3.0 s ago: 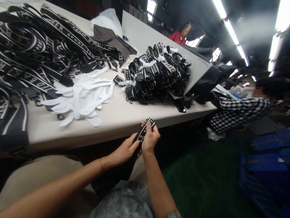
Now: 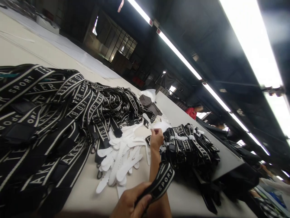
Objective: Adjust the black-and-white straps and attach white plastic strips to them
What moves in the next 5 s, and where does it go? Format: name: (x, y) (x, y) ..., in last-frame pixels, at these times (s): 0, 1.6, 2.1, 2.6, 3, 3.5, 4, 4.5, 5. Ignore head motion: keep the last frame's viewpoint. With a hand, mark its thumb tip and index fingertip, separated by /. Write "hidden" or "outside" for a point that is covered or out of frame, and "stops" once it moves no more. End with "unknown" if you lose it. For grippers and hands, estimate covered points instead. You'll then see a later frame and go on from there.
white plastic strip: (156, 125) hidden hidden outside outside outside outside outside outside

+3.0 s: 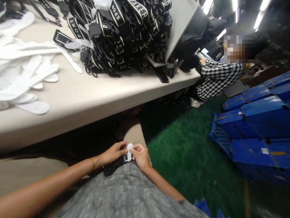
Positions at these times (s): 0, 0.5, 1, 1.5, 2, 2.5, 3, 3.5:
left hand: (130, 151)/(130, 150) (130, 146)/(127, 150) (129, 147)/(128, 152) (129, 148)/(127, 152) (129, 144)/(127, 147) (130, 144)/(127, 148) (130, 147)/(125, 151) (126, 147)/(124, 150)
right hand: (130, 149)/(133, 150) (130, 151)/(132, 152) (128, 151)/(131, 150) (128, 149)/(128, 152) (128, 148)/(128, 152) (130, 148)/(131, 148) (127, 150)/(128, 151) (126, 153)/(127, 157)

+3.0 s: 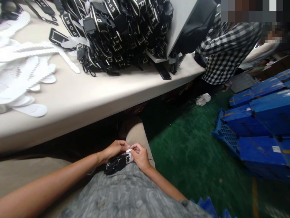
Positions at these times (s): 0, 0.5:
right hand: (129, 150)/(130, 151) (128, 152)/(129, 157)

